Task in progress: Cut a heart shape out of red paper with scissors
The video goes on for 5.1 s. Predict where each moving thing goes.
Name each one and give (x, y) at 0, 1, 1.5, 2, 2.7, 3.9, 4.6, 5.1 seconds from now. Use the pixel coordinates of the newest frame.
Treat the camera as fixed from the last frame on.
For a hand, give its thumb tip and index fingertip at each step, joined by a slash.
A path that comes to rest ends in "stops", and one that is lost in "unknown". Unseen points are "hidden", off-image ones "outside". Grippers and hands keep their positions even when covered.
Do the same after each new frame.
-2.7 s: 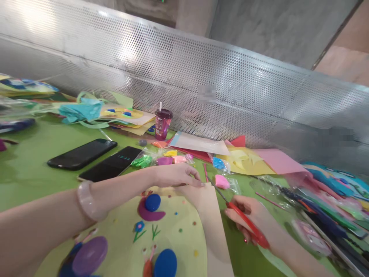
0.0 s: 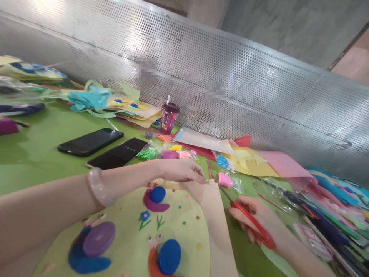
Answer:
red-handled scissors: (243, 212) (243, 212) (243, 212) (243, 212) (243, 212) (258, 196) (256, 194) (259, 203)
beige paper with yellow snail artwork: (138, 236) (138, 236) (138, 236) (138, 237) (139, 236) (152, 208) (169, 217) (178, 227)
left hand: (208, 184)/(202, 185) (208, 185)/(202, 185) (207, 183)/(202, 184) (210, 185)/(202, 185) (209, 185)/(202, 184) (202, 143)/(196, 144) (191, 143)/(185, 144) (245, 199)/(235, 193)
right hand: (225, 209)/(241, 218) (226, 208)/(241, 218) (225, 209)/(243, 218) (228, 208)/(243, 218) (228, 209)/(244, 218) (247, 187)/(248, 201) (243, 194)/(244, 193) (244, 207)/(250, 198)

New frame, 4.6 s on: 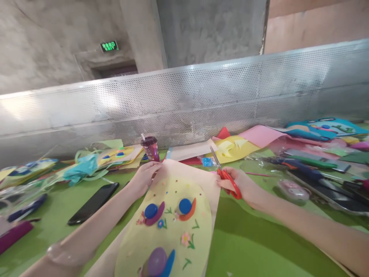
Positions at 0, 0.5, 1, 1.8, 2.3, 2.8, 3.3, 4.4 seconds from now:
red-handled scissors: (225, 175) (225, 181) (232, 191) (227, 196) stops
beige paper with yellow snail artwork: (166, 229) (171, 232) (146, 240) (142, 245) stops
left hand: (165, 163)/(163, 165) (216, 184)/(213, 183) (187, 180)/(178, 185) (185, 187)/(179, 186) (185, 187)/(178, 186) (185, 188)/(179, 187) (185, 188)/(174, 187) (185, 188)/(172, 187)
right hand: (214, 181)/(218, 179) (214, 191)/(219, 181) (218, 198)/(227, 193) (219, 208)/(226, 201) (218, 207)/(226, 202) (218, 206)/(226, 202) stops

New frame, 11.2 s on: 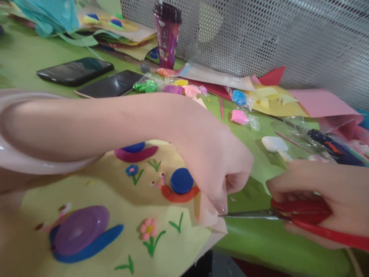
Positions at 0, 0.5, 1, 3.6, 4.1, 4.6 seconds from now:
red-handled scissors: (297, 216) (312, 205) (332, 192) (259, 137) (262, 137) (259, 137)
beige paper with yellow snail artwork: hidden hidden (129, 194) (166, 135) (172, 136) (170, 137)

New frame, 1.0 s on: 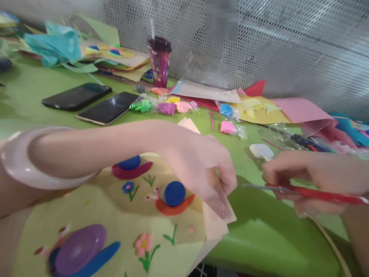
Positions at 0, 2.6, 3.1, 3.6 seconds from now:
red-handled scissors: (303, 192) (242, 146) stops
beige paper with yellow snail artwork: (124, 209) (158, 151) (163, 152) (161, 153)
left hand: (231, 209)/(211, 192) (238, 98)/(218, 107) (229, 102)/(210, 110) (229, 102)/(213, 110)
right hand: (281, 208)/(281, 196) (225, 140)/(232, 151) (228, 139)/(237, 149) (226, 141)/(234, 151)

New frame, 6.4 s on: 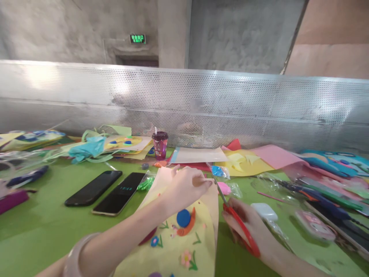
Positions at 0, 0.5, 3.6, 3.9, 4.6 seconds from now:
red-handled scissors: (232, 212) (232, 211) (227, 198) stops
beige paper with yellow snail artwork: (165, 242) (165, 242) outside outside (189, 276)
left hand: (209, 179)/(197, 189) (209, 180)/(196, 189) (122, 213)/(129, 210) (126, 235)/(140, 223) (129, 237)/(141, 224)

